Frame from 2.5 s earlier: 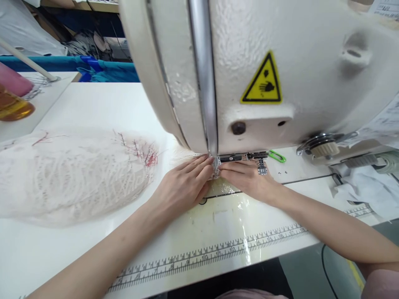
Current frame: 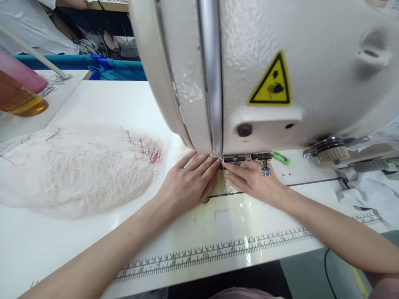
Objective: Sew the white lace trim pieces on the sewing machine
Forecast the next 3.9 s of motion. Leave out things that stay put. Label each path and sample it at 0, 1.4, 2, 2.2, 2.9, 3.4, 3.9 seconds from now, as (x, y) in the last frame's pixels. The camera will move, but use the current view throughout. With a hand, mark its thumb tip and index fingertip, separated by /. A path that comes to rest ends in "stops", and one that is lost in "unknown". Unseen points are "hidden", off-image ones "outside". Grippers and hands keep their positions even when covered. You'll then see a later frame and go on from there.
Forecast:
white lace piece: (80, 171) (85, 179) (101, 179) outside (227, 209) (224, 197) (219, 195)
left hand: (214, 177)/(222, 163) (131, 165)/(123, 163) (91, 168)/(101, 173) unknown

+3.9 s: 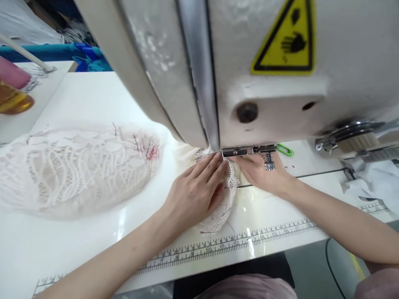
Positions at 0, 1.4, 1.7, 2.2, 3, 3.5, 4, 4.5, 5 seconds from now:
white lace piece: (219, 191) (223, 192) (212, 189) (213, 179) (209, 173) (209, 170) (209, 170) (206, 168) (201, 165)
left hand: (223, 185)/(229, 164) (225, 184)/(230, 165) (217, 247)/(219, 234) (216, 209)/(212, 189) (217, 187)/(217, 189) (211, 193)/(225, 183) (214, 190)/(224, 183) (217, 188)/(228, 178) (201, 184)/(215, 175)
right hand: (234, 163)/(226, 155) (245, 162)/(234, 167) (244, 172)/(235, 182) (240, 178)/(230, 179) (233, 186)/(229, 185) (234, 186)/(228, 185) (236, 178)/(230, 182) (236, 178)/(230, 178) (228, 182)/(219, 183)

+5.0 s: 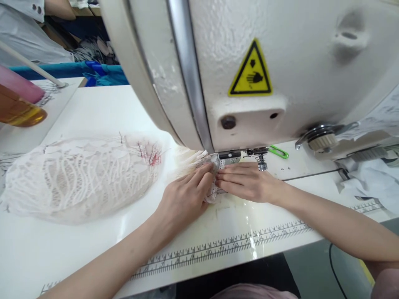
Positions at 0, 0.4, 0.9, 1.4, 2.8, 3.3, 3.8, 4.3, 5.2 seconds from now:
white lace piece: (201, 169) (200, 166) (202, 167) (204, 166) (200, 161) (199, 161) (202, 161) (204, 163) (199, 160)
left hand: (201, 187)/(214, 178) (202, 182)/(214, 170) (214, 184)/(219, 165) (219, 186)/(223, 167) (208, 180)/(219, 167) (215, 184)/(220, 167) (218, 181)/(220, 164) (219, 184)/(228, 171) (208, 179)/(217, 168)
right hand: (226, 185)/(218, 186) (226, 180)/(218, 182) (230, 175)/(222, 176) (234, 170)/(229, 171) (227, 177)/(218, 181) (231, 174)/(223, 178) (236, 166)/(229, 169) (238, 165)/(229, 166) (228, 173)/(219, 177)

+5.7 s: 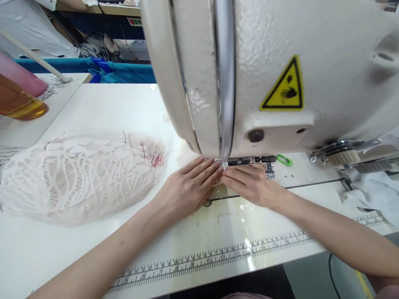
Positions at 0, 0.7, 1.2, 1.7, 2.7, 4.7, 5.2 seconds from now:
white lace piece: (201, 159) (200, 159) (199, 156) (196, 154) (195, 158) (186, 150) hidden
white lace piece: (81, 179) (81, 179) (81, 179) (81, 179) (81, 179) (216, 198) (214, 191)
left hand: (213, 184)/(225, 171) (221, 183)/(225, 169) (223, 183)/(227, 169) (223, 181)/(226, 167) (221, 179)/(220, 168) (215, 222)/(227, 207) (228, 206)/(231, 192)
right hand: (234, 176)/(223, 180) (239, 173)/(228, 176) (235, 166)/(234, 175) (236, 167)/(229, 167) (228, 184)/(225, 167) unknown

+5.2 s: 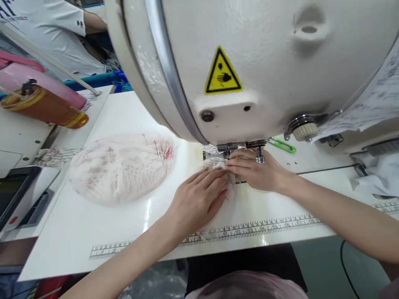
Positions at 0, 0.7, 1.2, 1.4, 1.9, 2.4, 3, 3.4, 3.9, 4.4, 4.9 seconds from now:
white lace piece: (215, 179) (215, 183) (215, 183) (216, 183) (211, 180) (206, 165) (214, 164) (214, 166) (215, 166) (218, 166) (214, 164)
left hand: (227, 191)/(230, 179) (226, 172)/(227, 156) (226, 172)/(227, 156) (225, 171)/(228, 155) (222, 172)/(225, 158) (186, 189)/(193, 177) (205, 168)/(216, 171) (211, 175)/(227, 161) (211, 175)/(227, 160) (218, 175)/(228, 159) (218, 175)/(230, 163)
right hand: (242, 165)/(227, 168) (242, 161)/(227, 161) (245, 162)/(231, 159) (243, 161)/(230, 160) (238, 161)/(232, 163) (236, 169)/(228, 168) (236, 169)/(227, 172) (234, 169)/(227, 174) (234, 169)/(226, 173) (239, 162)/(231, 167) (238, 163)/(234, 165)

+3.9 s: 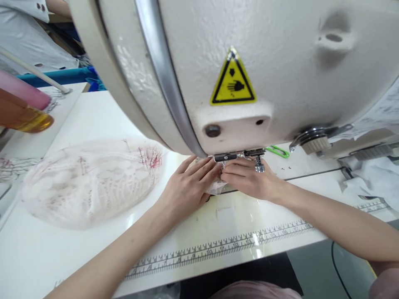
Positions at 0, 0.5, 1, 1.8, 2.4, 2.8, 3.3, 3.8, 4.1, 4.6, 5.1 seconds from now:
white lace piece: (209, 174) (213, 173) (208, 172) (202, 167) (203, 166) (205, 165) (206, 164) (204, 162) (203, 162) (208, 170) (209, 170)
left hand: (205, 184)/(223, 167) (213, 183)/(223, 166) (213, 184)/(226, 170) (204, 183)/(216, 167) (211, 183)/(216, 164) (215, 184)/(219, 165) (218, 183)/(221, 165) (213, 182)/(222, 174) (211, 179)/(216, 175) (207, 185)/(213, 182) (215, 188)/(213, 189)
right hand: (229, 176)/(221, 181) (234, 169)/(227, 174) (234, 170)/(230, 172) (227, 175)/(220, 180) (231, 174)/(223, 179) (235, 171)/(227, 172) (235, 167)/(231, 169) (239, 165)/(229, 168) (234, 170)/(224, 174) (227, 183)/(222, 186) (223, 189)/(220, 194)

